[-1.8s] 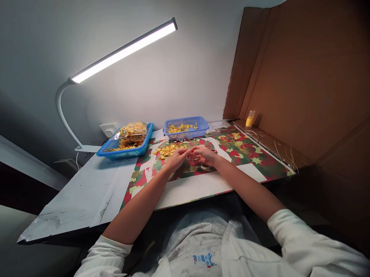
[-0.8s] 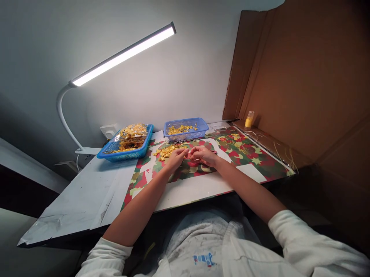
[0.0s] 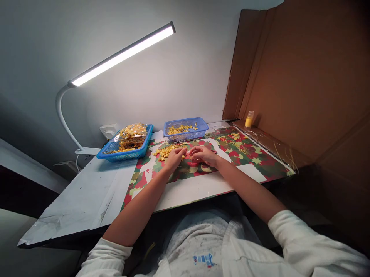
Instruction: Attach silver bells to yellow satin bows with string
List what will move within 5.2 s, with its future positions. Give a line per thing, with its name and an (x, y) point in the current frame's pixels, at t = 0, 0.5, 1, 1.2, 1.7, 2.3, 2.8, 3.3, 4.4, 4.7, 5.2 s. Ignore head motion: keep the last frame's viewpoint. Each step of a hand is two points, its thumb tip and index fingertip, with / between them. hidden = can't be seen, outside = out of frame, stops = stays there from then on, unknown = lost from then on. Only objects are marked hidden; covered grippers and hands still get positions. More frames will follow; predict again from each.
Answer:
left hand: (187, 148)/(184, 157) (187, 148)/(185, 157) (187, 148)/(184, 156) (187, 148)/(184, 157) (187, 148)/(185, 157) (186, 148)/(183, 157) (186, 148)/(183, 157) (185, 149)/(183, 157) (182, 148)/(179, 156) (183, 149)/(180, 157) (190, 153)/(193, 152)

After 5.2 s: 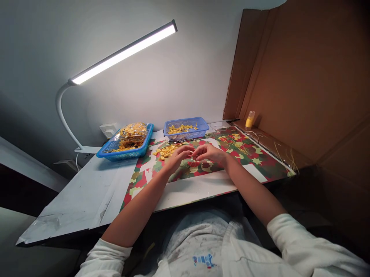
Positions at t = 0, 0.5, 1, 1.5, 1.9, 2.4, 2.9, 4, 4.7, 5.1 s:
yellow satin bow with string: hidden hidden hidden hidden hidden hidden hidden (183, 155) (199, 135) (195, 137)
pink thread snips with black blades: hidden hidden hidden (207, 151) (209, 147) (195, 143) (195, 147) (218, 147) stops
left hand: (190, 153)/(194, 152) (195, 153)/(192, 159) (194, 153)/(192, 158) (193, 148)/(191, 155) (193, 148)/(192, 154) (190, 147)/(190, 151) (192, 149)/(191, 154) (183, 140)/(184, 148) (219, 198)/(220, 208) (198, 161)/(197, 165)
right hand: (197, 161)/(192, 158) (198, 158)/(197, 156) (194, 153)/(194, 155) (204, 154)/(207, 151) (210, 146)/(211, 149) (196, 140)/(196, 151) (194, 143)/(196, 154) (187, 151)/(186, 167) (196, 136)/(195, 141) (192, 141)/(191, 147)

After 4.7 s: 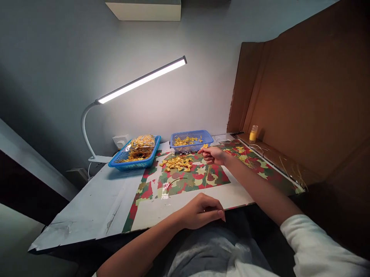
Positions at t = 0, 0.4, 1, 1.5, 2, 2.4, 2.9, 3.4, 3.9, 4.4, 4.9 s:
yellow satin bow with string: (204, 148) (200, 150) (190, 163) (189, 164) (188, 165) (190, 167) (191, 168) (195, 169) (199, 168) (199, 170) (201, 171)
left hand: (224, 212)/(225, 224) (203, 174)/(202, 177) (191, 159)/(190, 160) (191, 160)/(189, 159) (188, 162)/(190, 160) (193, 165)/(193, 162) (196, 173)/(198, 163) (194, 173)/(195, 177) (200, 171)/(199, 172) (202, 174)/(199, 173) (202, 176)/(199, 170)
right hand: (201, 149)/(200, 153) (197, 153)/(196, 159) (192, 164)/(188, 167) (193, 162)/(187, 171) (202, 152)/(201, 150) (202, 148)/(205, 146) (201, 150)/(201, 150) (198, 151)/(199, 152) (201, 148)/(205, 150) (203, 149)/(206, 150) (210, 145)/(214, 148)

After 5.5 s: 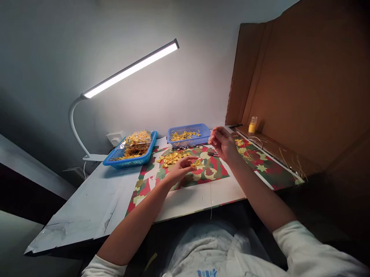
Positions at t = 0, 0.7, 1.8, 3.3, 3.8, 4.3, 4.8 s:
left hand: (197, 168)/(199, 159) (195, 165)/(200, 166) (191, 168)/(197, 166) (196, 164)/(200, 163) (195, 163)/(200, 154) (194, 161)/(197, 150) (194, 163)/(197, 158)
right hand: (215, 132)/(216, 132) (204, 134)/(205, 135) (191, 136)/(194, 136) (191, 129)/(195, 130) (197, 143)/(202, 150) (200, 164)/(208, 175) (202, 167)/(211, 177)

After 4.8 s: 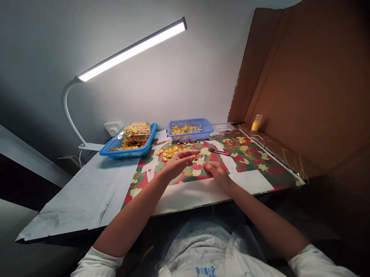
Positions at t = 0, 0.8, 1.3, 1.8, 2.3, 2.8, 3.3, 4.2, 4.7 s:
yellow satin bow with string: (197, 158) (193, 159) (192, 159) (191, 160) (191, 160) (191, 159) (193, 157) (190, 155) (188, 155)
left hand: (195, 158)/(198, 153) (193, 153)/(195, 155) (193, 153)/(195, 155) (192, 152)/(195, 154) (194, 153)/(196, 155) (192, 153)/(193, 154) (191, 150)/(193, 155) (191, 149)/(189, 156) (189, 147)/(188, 155)
right hand: (203, 163)/(211, 174) (200, 172)/(198, 172) (194, 162)/(192, 164) (197, 164)/(195, 165) (195, 162)/(195, 165) (196, 166)/(196, 168) (199, 164)/(197, 165) (198, 167)/(191, 168) (191, 165)/(190, 167)

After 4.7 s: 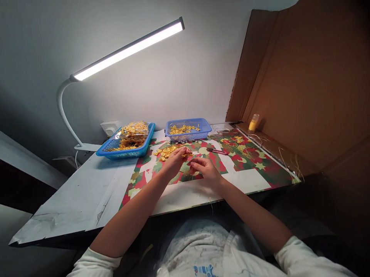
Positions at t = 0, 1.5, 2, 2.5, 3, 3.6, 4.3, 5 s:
yellow satin bow with string: (187, 155) (193, 164) (191, 167) (190, 165) (194, 165) (193, 163) stops
left hand: (188, 146)/(187, 154) (194, 166)/(196, 164) (194, 159)/(194, 168) (193, 161)/(194, 167) (196, 163)/(194, 167) (194, 159)/(192, 166) (195, 159)/(193, 166) (195, 158)/(193, 163)
right hand: (190, 164)/(188, 166) (198, 158)/(198, 161) (199, 152)/(195, 152) (193, 159)/(192, 160) (197, 157)/(196, 159) (198, 157)/(196, 160) (197, 159)/(197, 161) (196, 161)/(196, 162)

